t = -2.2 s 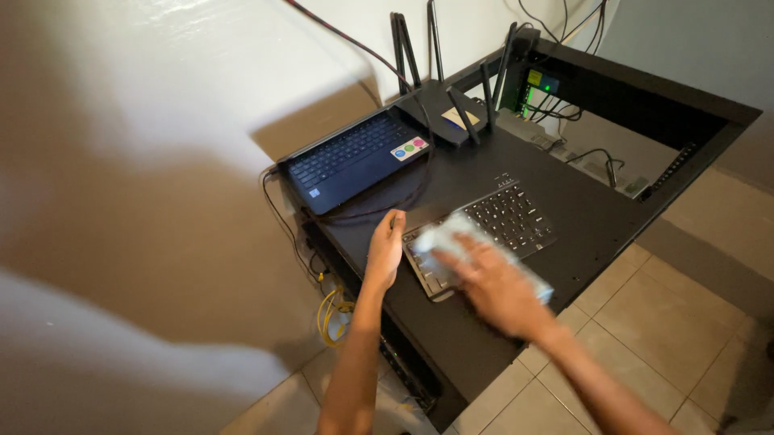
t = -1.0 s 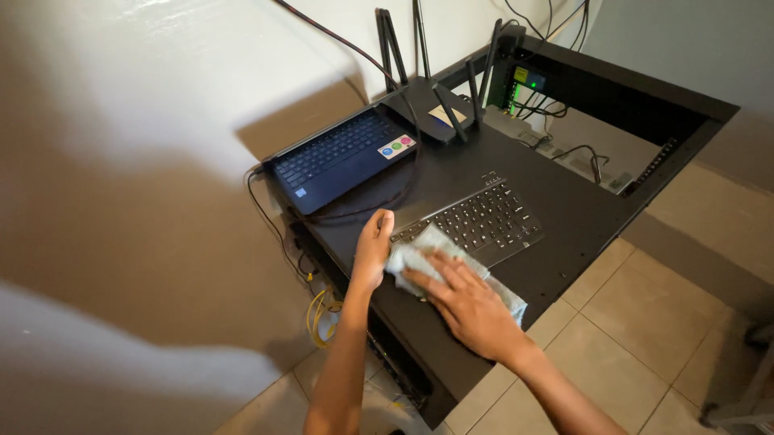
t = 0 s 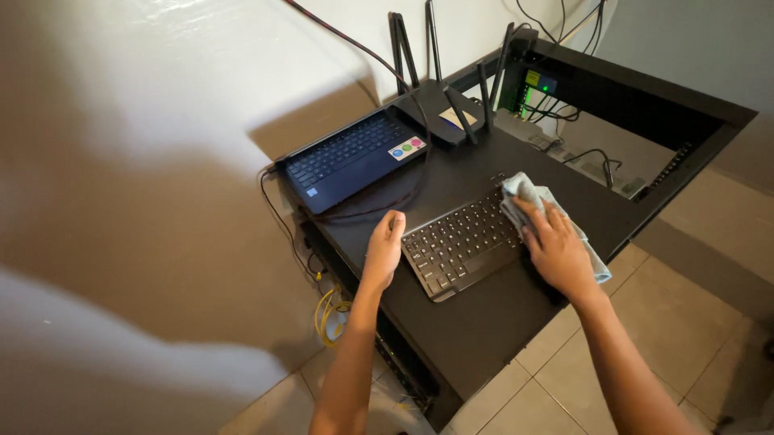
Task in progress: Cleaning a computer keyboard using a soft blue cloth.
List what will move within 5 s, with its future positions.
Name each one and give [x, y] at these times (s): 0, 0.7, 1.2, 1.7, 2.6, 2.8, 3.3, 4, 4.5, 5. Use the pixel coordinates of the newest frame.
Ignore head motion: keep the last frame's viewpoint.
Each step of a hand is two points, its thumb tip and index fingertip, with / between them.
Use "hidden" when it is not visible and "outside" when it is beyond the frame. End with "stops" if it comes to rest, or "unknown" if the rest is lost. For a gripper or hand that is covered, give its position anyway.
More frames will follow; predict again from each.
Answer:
light blue cloth: [550, 224] [508, 202] [524, 202] [520, 239] [524, 237] [456, 268] [511, 237] [448, 205] [506, 207] [522, 226]
small black wireless keyboard: [475, 238] [473, 236] [474, 237] [475, 239] [474, 239] [472, 239] [471, 240] [460, 231] [456, 236] [451, 233]
right hand: [525, 232]/[517, 200] [482, 209]/[473, 179] [495, 210]/[485, 182] [500, 259]/[482, 227] [500, 246]/[487, 213] [445, 288]/[424, 256] [485, 250]/[477, 214] [428, 221]/[420, 187] [477, 213]/[476, 183] [494, 229]/[508, 193]

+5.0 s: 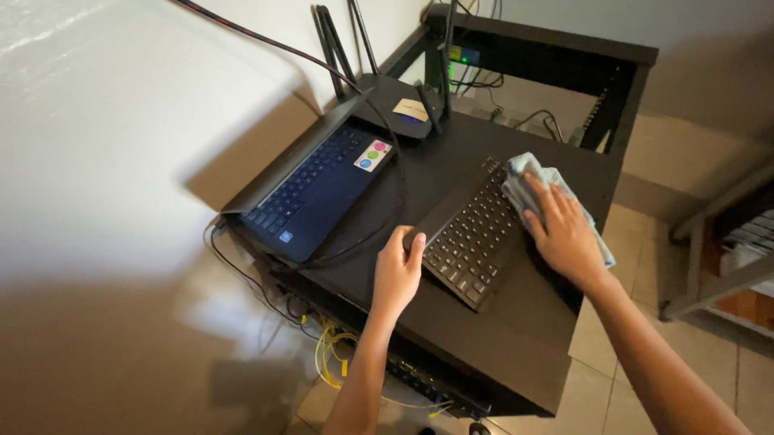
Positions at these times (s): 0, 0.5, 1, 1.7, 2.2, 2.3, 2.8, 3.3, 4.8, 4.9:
light blue cloth: [553, 205] [527, 232] [513, 250] [545, 234] [533, 274] [562, 251] [542, 274] [519, 259] [562, 223] [581, 199]
right hand: [523, 216]/[527, 177] [504, 259]/[496, 217] [495, 280]/[480, 241] [524, 269]/[503, 239] [535, 290]/[506, 275] [558, 267]/[526, 250] [539, 294]/[514, 275] [514, 281]/[489, 257] [544, 251]/[525, 223] [553, 222]/[540, 191]

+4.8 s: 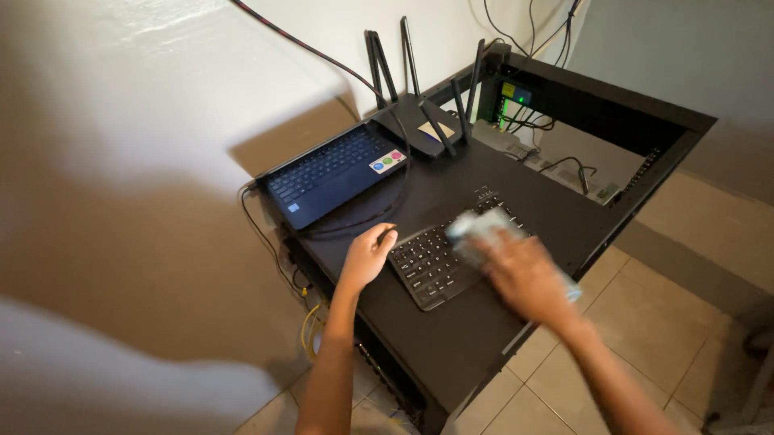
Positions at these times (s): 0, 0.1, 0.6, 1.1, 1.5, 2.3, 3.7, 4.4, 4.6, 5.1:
light blue cloth: [508, 250] [537, 235] [463, 263] [441, 274] [515, 238] [460, 249] [442, 253] [450, 266] [508, 261] [482, 281]
small black wireless keyboard: [460, 247] [460, 245] [461, 247] [461, 250] [449, 250] [441, 247] [432, 248] [436, 251] stops
right hand: [487, 273]/[473, 240] [507, 250]/[500, 219] [447, 289]/[428, 259] [428, 298]/[409, 266] [485, 243]/[482, 214] [440, 260]/[443, 228] [418, 272]/[415, 241] [425, 289]/[419, 255] [478, 266]/[484, 236] [458, 289]/[448, 262]

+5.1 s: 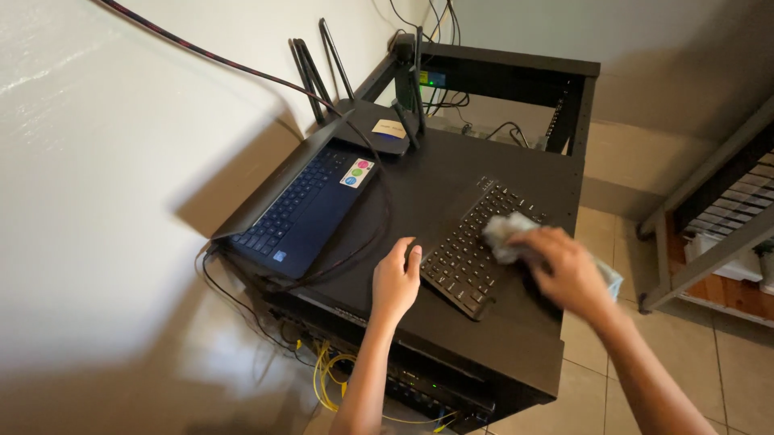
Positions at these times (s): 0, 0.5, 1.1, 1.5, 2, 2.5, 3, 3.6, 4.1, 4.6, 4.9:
light blue cloth: [548, 254] [517, 272] [478, 260] [503, 227] [535, 202] [528, 213] [475, 225] [525, 243] [550, 212] [536, 207] [499, 240]
right hand: [525, 270]/[506, 248] [506, 293]/[485, 274] [461, 283]/[443, 256] [475, 242]/[465, 208] [502, 214]/[494, 187] [505, 237]/[491, 207] [460, 253]/[441, 226] [516, 274]/[494, 249] [525, 233]/[513, 203] [509, 235]/[497, 205] [488, 263]/[472, 234]

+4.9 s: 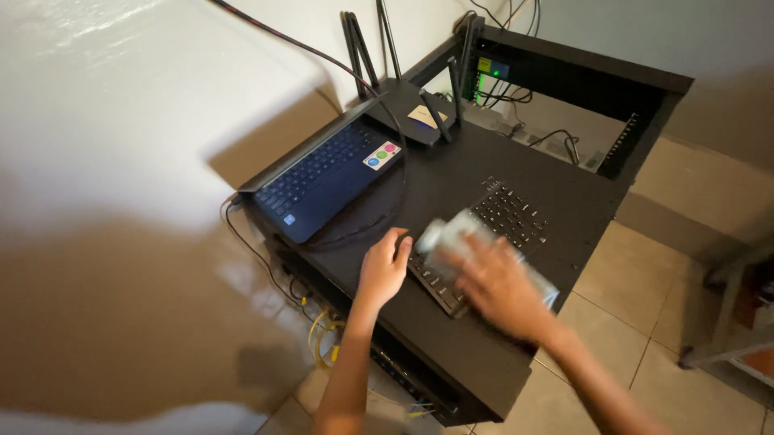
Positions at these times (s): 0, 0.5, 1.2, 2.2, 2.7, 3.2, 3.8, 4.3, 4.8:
light blue cloth: [481, 256] [539, 235] [521, 247] [481, 208] [455, 253] [510, 241] [502, 244] [515, 244] [471, 283]
small black wireless keyboard: [475, 245] [465, 248] [459, 251] [454, 253] [463, 252] [465, 262] [462, 269] [439, 240] [438, 239]
left hand: [410, 239]/[406, 236] [406, 240]/[402, 235] [405, 243]/[403, 239] [404, 243]/[402, 237] [404, 243]/[403, 238] [409, 251]/[409, 247] [435, 238]/[435, 236] [416, 256]/[416, 239] [414, 255]/[413, 247]
right hand: [465, 276]/[455, 243] [504, 247]/[506, 215] [484, 258]/[491, 224] [455, 218]/[451, 192] [434, 275]/[425, 240] [487, 249]/[481, 219] [490, 256]/[476, 227] [507, 252]/[492, 223] [456, 310]/[442, 268]

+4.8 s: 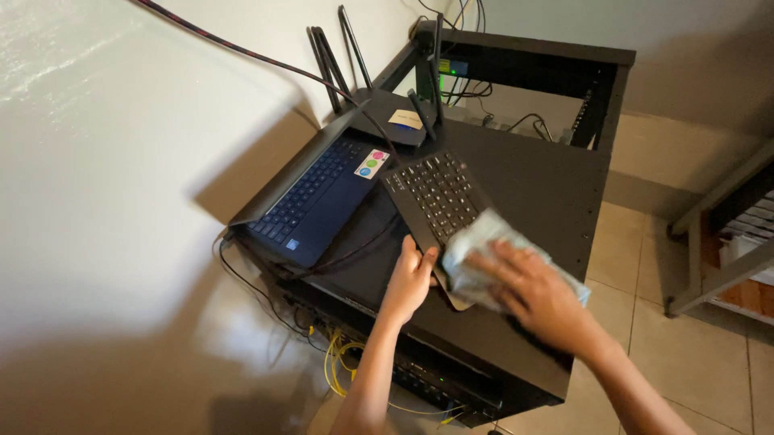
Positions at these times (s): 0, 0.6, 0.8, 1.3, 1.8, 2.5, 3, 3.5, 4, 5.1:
light blue cloth: [505, 263] [513, 253] [500, 263] [509, 238] [517, 212] [515, 234] [568, 220] [436, 218] [451, 227] [475, 231]
small black wireless keyboard: [453, 230] [449, 225] [451, 225] [464, 227] [484, 243] [482, 210] [461, 228] [460, 227] [448, 226] [457, 224]
left hand: [434, 249]/[429, 242] [429, 250]/[429, 241] [427, 245]/[417, 232] [430, 248]/[417, 231] [436, 253]/[426, 240] [429, 248]/[428, 224] [378, 224]/[393, 201] [382, 227]/[381, 215] [372, 227]/[388, 210] [377, 227]/[394, 211]
right hand: [495, 293]/[474, 255] [496, 284]/[481, 247] [486, 297]/[473, 256] [494, 263]/[496, 218] [519, 195]/[520, 187] [526, 222]/[522, 211] [571, 205]/[587, 170] [409, 237]/[399, 202] [438, 226]/[437, 205] [454, 233]/[447, 217]

